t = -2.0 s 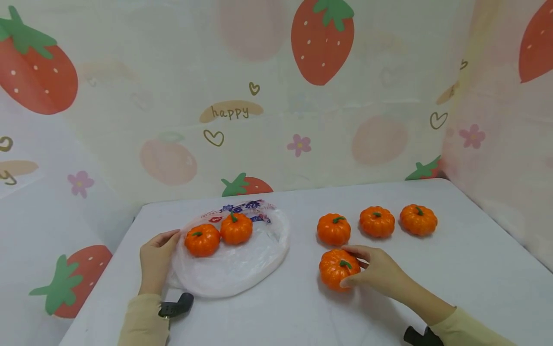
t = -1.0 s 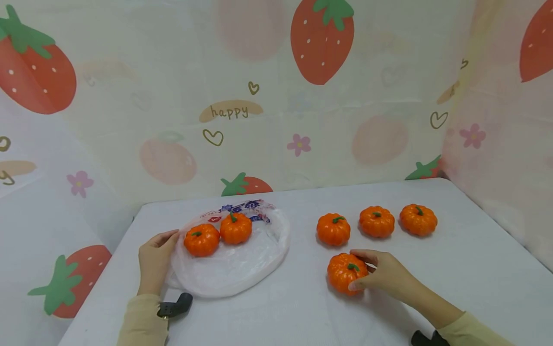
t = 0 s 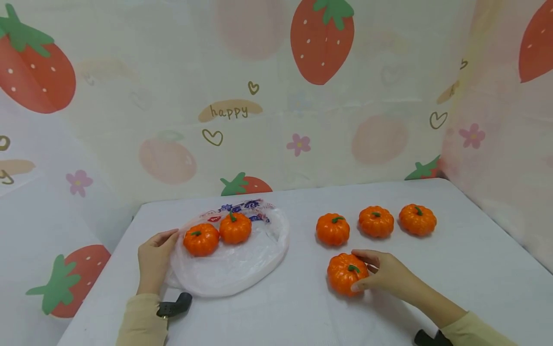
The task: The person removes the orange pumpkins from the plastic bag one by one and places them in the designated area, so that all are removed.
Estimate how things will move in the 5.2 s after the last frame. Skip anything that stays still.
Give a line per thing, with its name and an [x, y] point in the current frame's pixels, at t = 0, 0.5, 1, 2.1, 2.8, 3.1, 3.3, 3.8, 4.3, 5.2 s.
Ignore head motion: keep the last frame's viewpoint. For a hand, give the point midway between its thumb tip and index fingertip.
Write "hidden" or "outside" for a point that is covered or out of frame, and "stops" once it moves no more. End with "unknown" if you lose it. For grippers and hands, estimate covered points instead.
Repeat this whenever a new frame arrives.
small orange pumpkin with a long stem: [235, 229] [235, 229] [235, 229] [235, 229] [235, 228] [235, 229] [235, 229] [235, 227] [233, 222] [250, 231]
right hand: [342, 262] [336, 238] [285, 236] [240, 220] [235, 218] [235, 217] [236, 219] [235, 218] [234, 215] [250, 222]

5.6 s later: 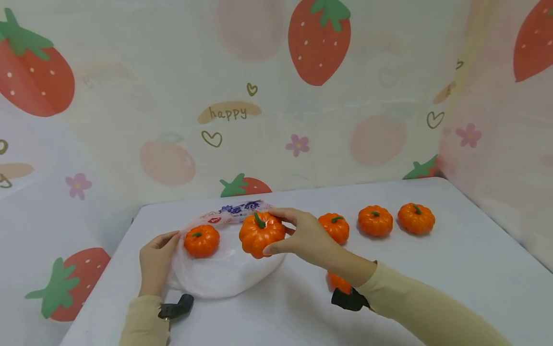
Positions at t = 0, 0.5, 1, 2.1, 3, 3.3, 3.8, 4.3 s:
small orange pumpkin with a long stem: [262, 235] [300, 233] [337, 237] [395, 254] [398, 261] stops
right hand: [262, 226] [298, 224] [335, 227] [388, 242] [390, 249] [392, 249] [392, 221] [313, 225]

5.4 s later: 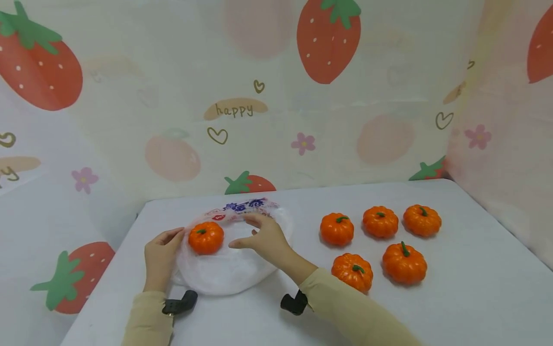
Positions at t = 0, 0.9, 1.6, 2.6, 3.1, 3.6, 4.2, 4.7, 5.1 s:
small orange pumpkin: [206, 237] [206, 238] [205, 239] [229, 220] [251, 207] [287, 206] [338, 211] [371, 215] [402, 220]
right hand: [234, 224] [212, 228] [210, 228] [231, 212] [254, 200] [286, 198] [334, 204] [366, 207] [395, 211]

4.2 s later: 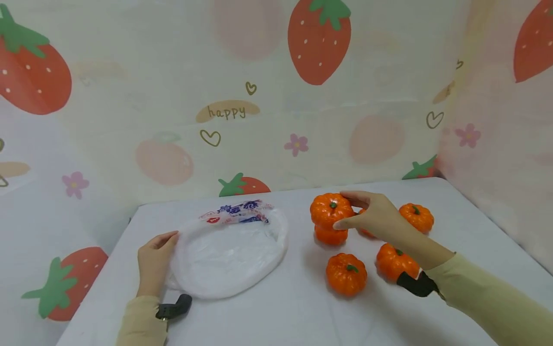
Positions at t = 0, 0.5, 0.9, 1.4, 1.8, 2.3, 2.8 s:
small orange pumpkin: [332, 211] [365, 214] [396, 219] [422, 231] [437, 244] [444, 251] [445, 254]
right hand: [328, 205] [359, 207] [388, 210] [415, 221] [431, 231] [438, 240] [439, 241]

